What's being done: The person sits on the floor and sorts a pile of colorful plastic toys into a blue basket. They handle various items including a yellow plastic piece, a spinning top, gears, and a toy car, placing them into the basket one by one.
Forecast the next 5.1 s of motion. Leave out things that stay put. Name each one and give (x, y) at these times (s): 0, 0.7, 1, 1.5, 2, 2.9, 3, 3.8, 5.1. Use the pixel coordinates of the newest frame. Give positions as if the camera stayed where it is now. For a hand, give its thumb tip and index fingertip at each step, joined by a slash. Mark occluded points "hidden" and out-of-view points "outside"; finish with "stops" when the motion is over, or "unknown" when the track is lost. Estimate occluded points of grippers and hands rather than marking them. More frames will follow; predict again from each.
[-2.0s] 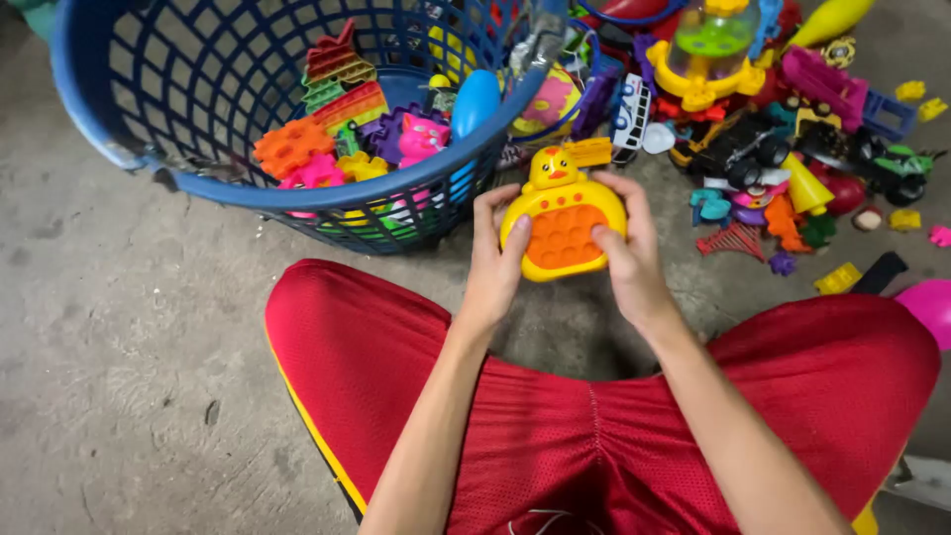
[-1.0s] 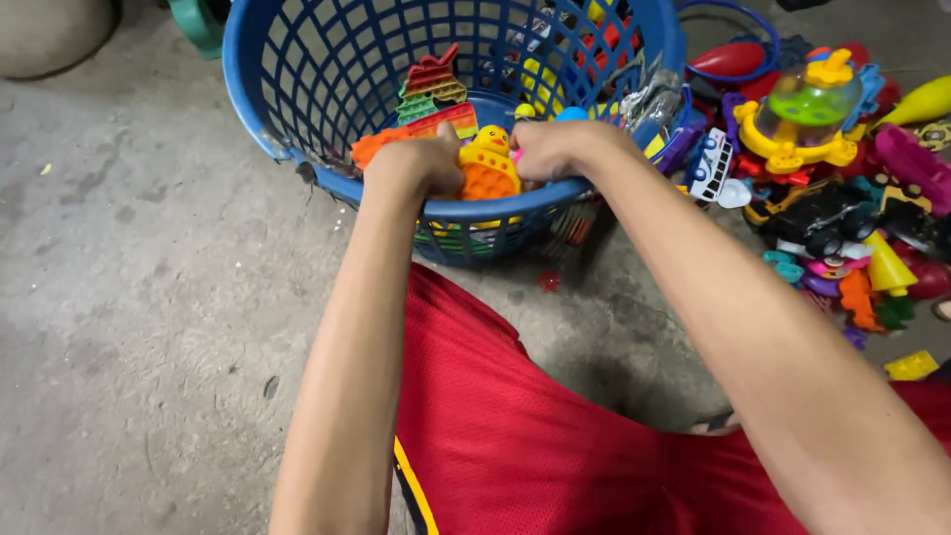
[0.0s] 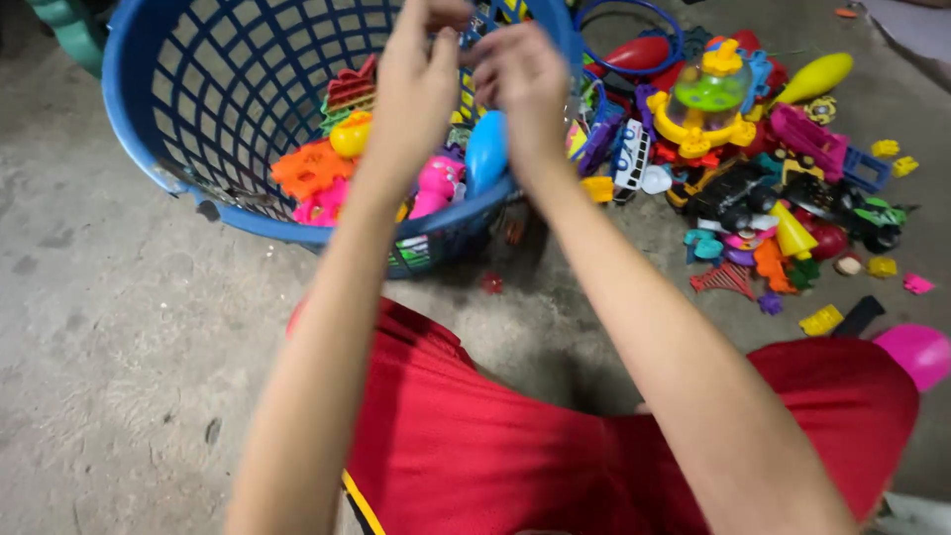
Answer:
yellow hinged plastic piece: (597, 189) (597, 189) (597, 189) (579, 178) (581, 190) (612, 272) (607, 270) (604, 269) (601, 263)
purple gear block: (599, 143) (599, 143) (599, 143) (599, 143) (622, 151) (646, 190) stops
left hand: (449, 27)/(459, 14) (590, 346)/(583, 338) (600, 334)/(587, 319) (589, 197)/(594, 170) (600, 205)/(585, 173) (617, 285)/(609, 264) (609, 283)/(601, 272) (592, 269)/(584, 262) (590, 270)/(584, 252)
right hand: (501, 49)/(483, 48) (638, 273)/(647, 253) (619, 292)/(632, 256) (592, 271)/(600, 256) (608, 254)/(608, 235) (635, 280)/(634, 267) (632, 279)/(634, 263) (640, 278)/(652, 238) (642, 276)/(638, 265)

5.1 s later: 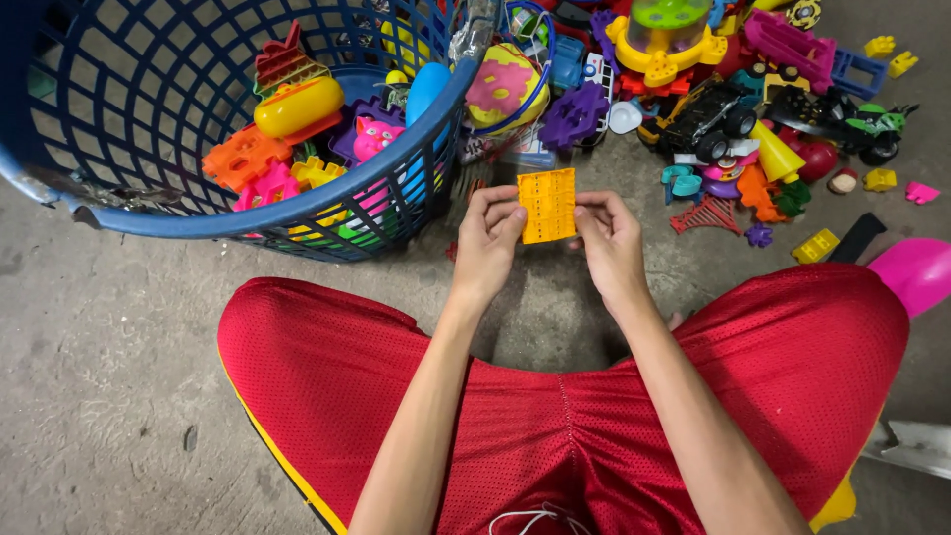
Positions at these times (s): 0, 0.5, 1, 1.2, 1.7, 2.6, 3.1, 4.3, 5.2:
yellow hinged plastic piece: (547, 205) (544, 204) (551, 199) (559, 197) (571, 198) (629, 199) (626, 232) (619, 234) (606, 240)
left hand: (522, 211)/(515, 192) (516, 209)/(515, 192) (541, 220)/(538, 207) (553, 233)/(548, 213) (563, 242)/(549, 202) (519, 209)/(528, 210) (519, 210)/(531, 214) (523, 214)/(535, 221) (526, 217)/(536, 220)
right hand: (580, 211)/(576, 200) (574, 212)/(573, 201) (558, 221)/(570, 189) (563, 219)/(568, 207) (574, 216)/(582, 206) (644, 211)/(623, 188) (653, 240)/(604, 201) (644, 243)/(607, 207) (647, 244)/(591, 210)

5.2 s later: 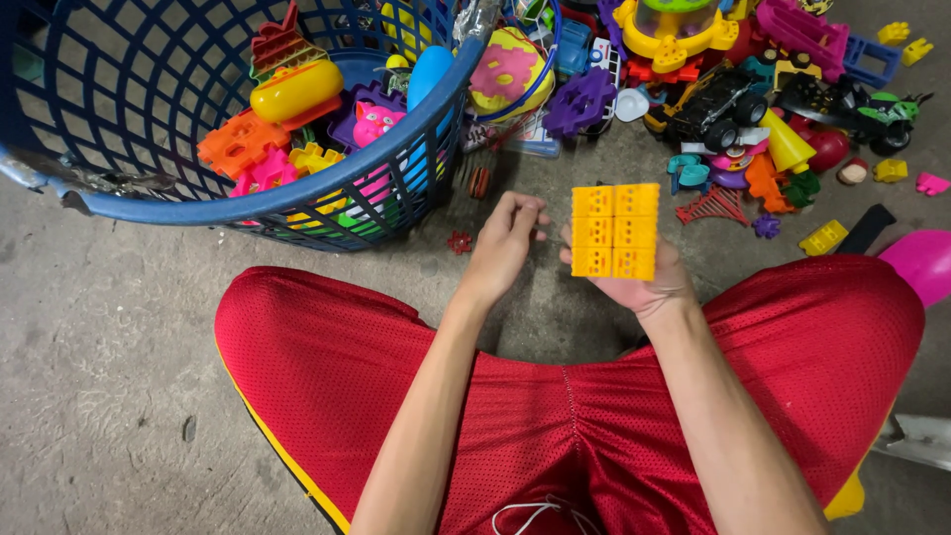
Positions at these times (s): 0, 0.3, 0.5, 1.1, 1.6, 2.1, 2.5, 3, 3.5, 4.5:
yellow hinged plastic piece: (614, 230) (587, 239) (575, 247) (577, 193) (567, 201) (563, 200) (556, 199) (552, 196) (552, 202) (558, 194)
left hand: (531, 207)/(541, 210) (533, 198)/(558, 193) (566, 222)/(577, 203) (552, 213)/(540, 178) (562, 225)/(538, 199) (562, 223)/(555, 207) (561, 224)/(558, 201) (554, 214)/(555, 196) (549, 220)/(533, 150) (535, 198)/(545, 191)
right hand: (657, 235)/(598, 200) (625, 231)/(578, 213) (603, 229)/(565, 218) (638, 183)/(579, 176) (590, 210)/(568, 194) (609, 198)/(572, 191) (600, 201)/(564, 190) (594, 203)/(572, 191) (578, 221)/(557, 199) (586, 196)/(573, 200)

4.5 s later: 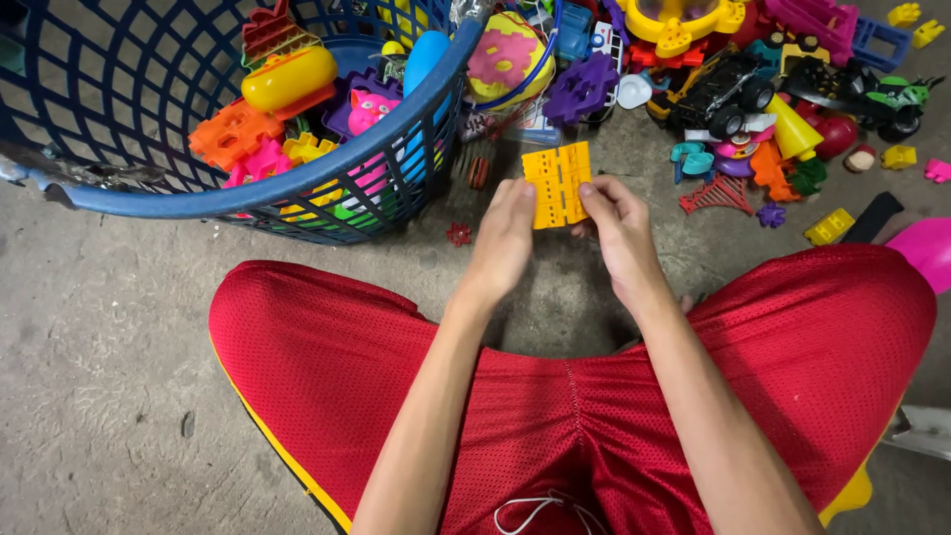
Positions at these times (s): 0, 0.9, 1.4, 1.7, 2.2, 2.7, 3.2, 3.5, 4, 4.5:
yellow hinged plastic piece: (557, 186) (568, 185) (568, 184) (562, 189) (536, 228) (530, 237) (529, 235) (528, 235) (530, 234) (532, 228)
left hand: (534, 189)/(544, 183) (545, 196)/(535, 178) (551, 201)/(539, 178) (543, 199)/(533, 179) (527, 249)/(510, 208) (516, 275)/(515, 249) (527, 287)/(516, 261) (539, 290)/(520, 258) (538, 288)/(523, 260) (532, 256)/(505, 230)
right hand: (585, 187)/(572, 192) (584, 192)/(590, 190) (584, 193)/(590, 191) (582, 197)/(580, 195) (555, 243)/(564, 225) (553, 272)/(552, 236) (548, 294)/(538, 250) (543, 295)/(538, 252) (540, 290)/(537, 250) (544, 250)/(547, 238)

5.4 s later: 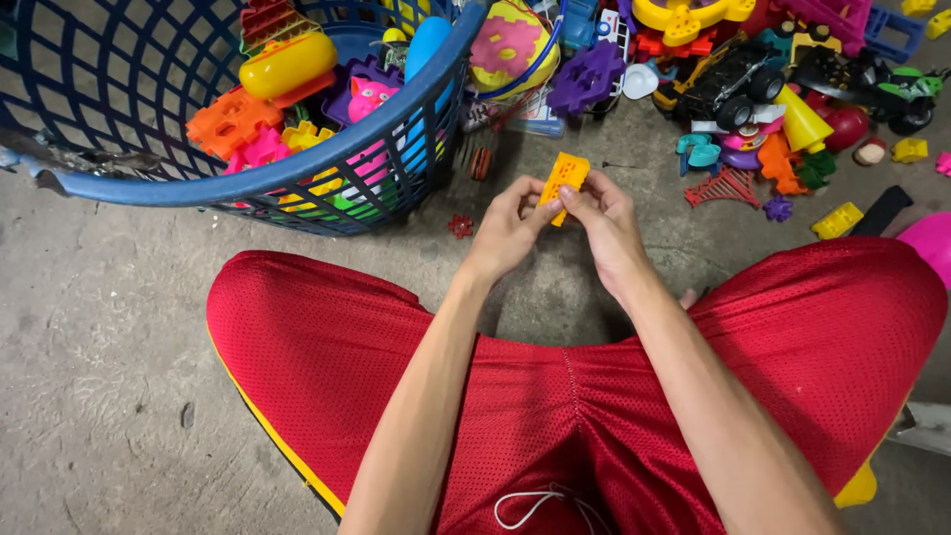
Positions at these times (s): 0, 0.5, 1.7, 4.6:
yellow hinged plastic piece: (563, 186) (577, 190) (296, 70) (205, 150)
left hand: (559, 203)/(556, 199) (570, 222)/(561, 209) (248, 84)/(139, 32) (533, 261)/(527, 255)
right hand: (565, 191)/(560, 177) (593, 171)/(583, 176) (315, 58)/outside unknown

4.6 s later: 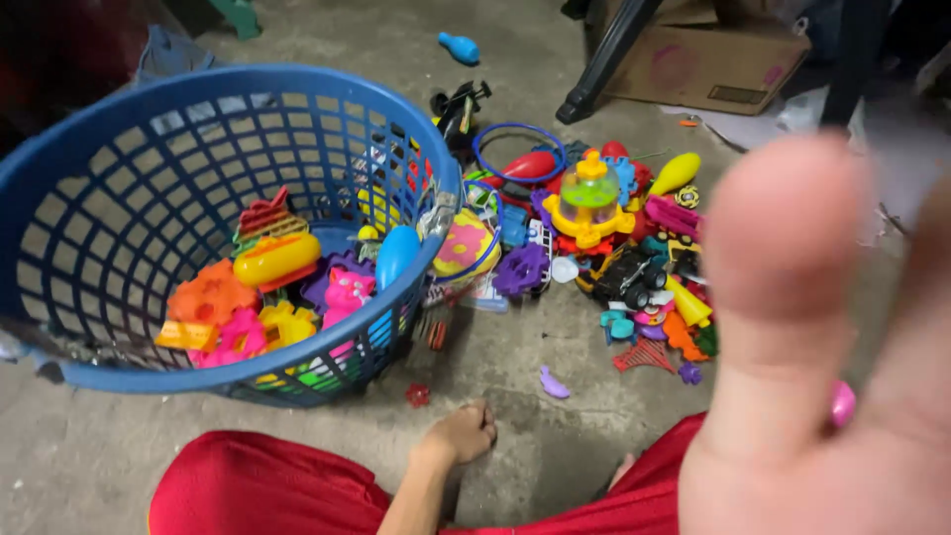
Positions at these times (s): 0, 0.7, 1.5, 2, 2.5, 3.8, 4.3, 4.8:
pink toy shovel with orange handle: (841, 403) (841, 403) (841, 403) (804, 412) (859, 359) (594, 166) (548, 261) (719, 214)
yellow and green spinning top: (590, 201) (590, 201) (590, 201) (590, 201) (590, 201) (590, 201) (546, 338) (542, 401)
black toy monster truck: (629, 275) (629, 275) (613, 273) (588, 314) stops
purple gear block: (522, 270) (522, 270) (522, 270) (522, 270) (522, 270) (522, 270) (461, 346) (447, 336)
left hand: (488, 431)/(482, 425) (464, 398)/(439, 362) (460, 408)/(441, 377) (467, 405)/(438, 375) (474, 414)/(444, 381) (480, 449)/(487, 394) (486, 450)/(481, 392) (484, 459)/(470, 392)

